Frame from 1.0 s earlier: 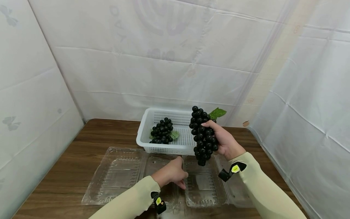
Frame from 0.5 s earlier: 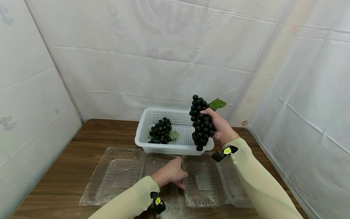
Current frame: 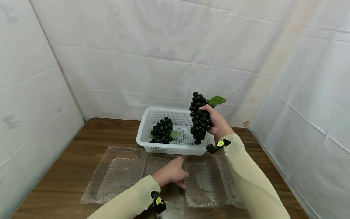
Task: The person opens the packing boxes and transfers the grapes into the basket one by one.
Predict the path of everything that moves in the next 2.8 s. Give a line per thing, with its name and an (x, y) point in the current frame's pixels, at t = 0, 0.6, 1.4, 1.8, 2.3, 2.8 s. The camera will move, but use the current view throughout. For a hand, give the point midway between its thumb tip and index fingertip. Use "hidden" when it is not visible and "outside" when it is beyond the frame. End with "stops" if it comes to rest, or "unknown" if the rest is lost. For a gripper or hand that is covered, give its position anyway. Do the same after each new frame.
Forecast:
bunch of black grapes with green leaf: (200, 117) (196, 122) (192, 126) (190, 127) (186, 130) hidden
right hand: (193, 107) (190, 114) (192, 118) (191, 120) (185, 125) unknown

